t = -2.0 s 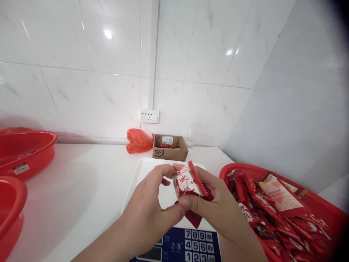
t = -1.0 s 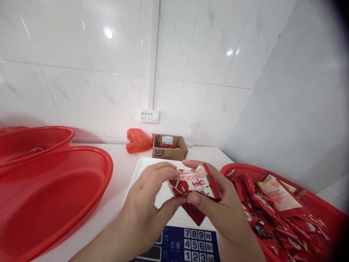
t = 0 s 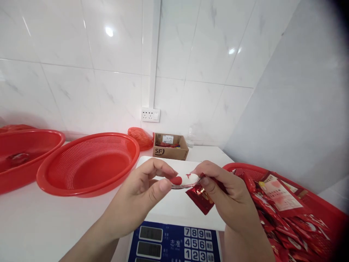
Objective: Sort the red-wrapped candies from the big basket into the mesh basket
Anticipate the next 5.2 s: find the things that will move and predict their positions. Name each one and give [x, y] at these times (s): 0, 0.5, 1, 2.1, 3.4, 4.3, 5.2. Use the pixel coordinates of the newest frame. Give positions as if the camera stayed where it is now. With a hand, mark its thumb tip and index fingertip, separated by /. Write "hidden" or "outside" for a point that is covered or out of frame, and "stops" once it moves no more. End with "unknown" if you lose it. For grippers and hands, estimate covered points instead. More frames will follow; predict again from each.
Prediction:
white and red candy packet: [184, 180] [187, 182] [186, 180] [182, 181] [176, 176] hidden hidden
shiny red and gold candy: [201, 196] [195, 212] [199, 207] [196, 202] [191, 198] [194, 186] [190, 188]
left hand: [172, 179]/[176, 176] [178, 192]/[176, 180] [181, 194]/[182, 172] [172, 180]/[177, 185] [174, 185]/[176, 178] [188, 185]/[190, 187] [191, 186]/[193, 199]
right hand: [196, 173]/[188, 180] [182, 201]/[180, 169] [182, 188]/[183, 190] [181, 182]/[188, 196] [179, 174]/[181, 187] [196, 161]/[186, 157] [186, 218]/[171, 177]

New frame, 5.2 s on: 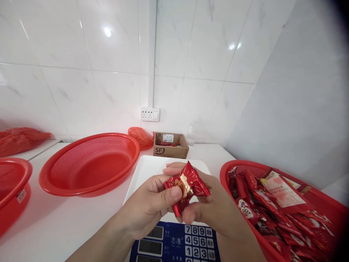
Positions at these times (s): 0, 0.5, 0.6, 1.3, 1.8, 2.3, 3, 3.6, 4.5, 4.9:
shiny red and gold candy: [187, 187] [184, 183] [186, 183] [186, 176] [177, 178] [178, 183] [182, 179] [184, 179] [184, 178] [179, 177]
left hand: [186, 185]/[190, 197] [182, 178]/[186, 192] [182, 177]/[185, 196] [191, 193]/[185, 162] [179, 179]/[178, 167] [182, 182]/[183, 174] [180, 182]/[181, 177] [180, 185]/[183, 177] [186, 183]/[186, 179] [177, 172]/[186, 187]
right hand: [181, 216]/[167, 176] [187, 208]/[170, 169] [190, 195]/[176, 171] [185, 181]/[177, 159] [184, 170]/[178, 164] [187, 177]/[183, 167] [192, 170]/[191, 167] [190, 177]/[190, 155] [178, 181]/[181, 177] [193, 171]/[182, 161]

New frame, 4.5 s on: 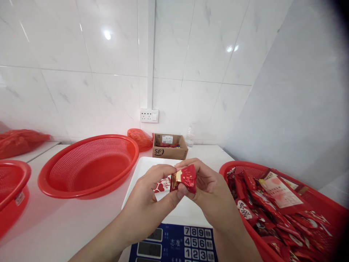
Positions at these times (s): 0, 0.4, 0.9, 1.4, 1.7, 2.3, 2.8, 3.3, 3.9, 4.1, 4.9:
shiny red and gold candy: [183, 179] [178, 178] [180, 195] [186, 190] [181, 190] [177, 182] [180, 176] [169, 168] stops
left hand: [184, 184]/[185, 180] [176, 173]/[184, 188] [181, 185]/[188, 202] [185, 185]/[195, 196] [181, 182]/[190, 192] [184, 177]/[182, 186] [169, 165]/[169, 170] [172, 183]/[176, 189] [197, 219]/[197, 198] [181, 201]/[179, 191] [177, 187]/[175, 173]
right hand: [176, 182]/[179, 178] [191, 173]/[181, 163] [184, 180]/[184, 191] [195, 177]/[190, 180] [187, 180]/[184, 184] [183, 178]/[179, 179] [194, 170]/[189, 174] [194, 167]/[189, 161] [242, 208]/[233, 198] [286, 228]/[272, 218] [263, 246]/[259, 239]

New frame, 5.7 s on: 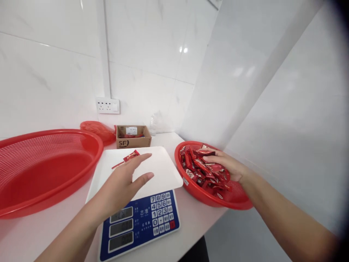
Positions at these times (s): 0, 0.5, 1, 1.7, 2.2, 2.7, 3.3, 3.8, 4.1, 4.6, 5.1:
white and red candy packet: [118, 165] [118, 165] [122, 167] [125, 168] hidden hidden [17, 183] stops
shiny red and gold candy: [131, 156] [131, 156] [131, 156] [131, 156] [131, 156] [138, 155] [39, 174] stops
red packet with gold lettering: hidden [131, 149] [136, 142] [184, 132] [194, 131] [197, 131] [184, 135] [156, 151] [146, 154] [144, 155] [144, 158]
maroon packet with cream label: hidden [141, 169] [147, 157] [179, 145] [187, 144] [190, 144] [177, 149] [159, 167] [154, 167] [152, 167] [152, 170]
dark candy with red ends: hidden hidden [152, 147] [185, 147] [193, 144] hidden hidden [169, 152] [162, 151] [163, 153] [160, 155]
small bright red candy with white print: hidden [156, 183] [160, 171] [181, 160] [194, 158] [198, 160] [190, 164] [173, 173] [170, 171] [168, 172] [169, 175]
left hand: [150, 169]/[149, 155] [125, 145]/[121, 150] [131, 146]/[129, 151] [131, 172]/[127, 158] [130, 166]/[127, 158] [136, 164]/[134, 157] [91, 149]/[87, 143] [160, 156]/[159, 140] [151, 162]/[148, 146] [140, 158]/[143, 150] [141, 158]/[145, 154]
right hand: [199, 158]/[196, 154] [137, 163]/[133, 138] [144, 148]/[144, 144] [181, 132]/[180, 136] [194, 130]/[187, 133] [196, 129]/[191, 131] [177, 137]/[176, 133] [150, 154]/[152, 159] [143, 159]/[143, 159] [148, 150]/[156, 164] [147, 155]/[154, 166]

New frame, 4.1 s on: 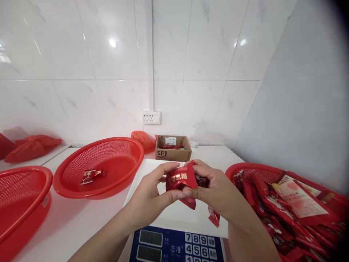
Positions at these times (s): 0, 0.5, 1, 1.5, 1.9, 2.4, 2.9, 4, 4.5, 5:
red packet with gold lettering: [180, 178] [178, 178] [177, 181] [175, 185] [177, 178] [174, 182] [160, 179] hidden hidden [150, 180]
maroon packet with cream label: [189, 200] [188, 198] [187, 201] [187, 204] [188, 197] [185, 198] [187, 185] [186, 188] [184, 184] [182, 193]
dark candy with red ends: [201, 180] [203, 182] [199, 182] [196, 184] [201, 180] [193, 182] [200, 173] hidden hidden [195, 176]
small bright red candy with white print: [214, 216] [210, 215] [211, 220] [210, 221] [210, 217] [209, 221] [209, 212] [199, 227] [198, 223] [202, 218]
left hand: [186, 190]/[183, 166] [172, 180]/[177, 171] [174, 180]/[179, 176] [176, 184]/[177, 184] [174, 180]/[174, 180] [170, 182]/[175, 182] [164, 181]/[163, 168] [179, 192]/[176, 179] [177, 185]/[169, 178] [172, 180]/[189, 202]
right hand: [174, 185]/[175, 183] [182, 173]/[192, 195] [181, 178]/[190, 196] [180, 180]/[188, 200] [184, 173]/[192, 193] [180, 178]/[185, 197] [185, 169]/[185, 183] [178, 215]/[165, 189] [176, 205]/[170, 188] [181, 178]/[181, 194]

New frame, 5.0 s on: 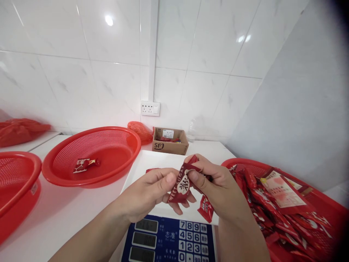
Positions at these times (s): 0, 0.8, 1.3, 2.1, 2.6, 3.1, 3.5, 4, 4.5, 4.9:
maroon packet with cream label: [183, 183] [177, 173] [173, 169] [176, 173] [173, 178] hidden hidden hidden hidden hidden
dark candy with red ends: [200, 167] [199, 173] [198, 171] [194, 167] [199, 162] [181, 173] [188, 177] [192, 182] stops
small bright red candy with white print: [206, 208] [207, 211] [199, 204] [200, 200] [208, 202] [199, 216] [196, 206] [196, 209] [199, 207] [202, 209]
left hand: [177, 171]/[191, 193] [189, 181]/[175, 178] [177, 170]/[173, 172] [173, 173]/[177, 173] [169, 175]/[173, 170] [176, 161]/[170, 171] [182, 170]/[176, 180] [187, 177]/[179, 185] [181, 173]/[178, 176] [190, 193]/[190, 174]
right hand: [185, 169]/[183, 185] [179, 176]/[170, 166] [182, 166]/[180, 180] [180, 162]/[182, 176] [191, 160]/[184, 149] [167, 184]/[171, 149] [169, 179]/[176, 168] [166, 188]/[174, 175] [184, 190]/[188, 179] [183, 196]/[184, 174]

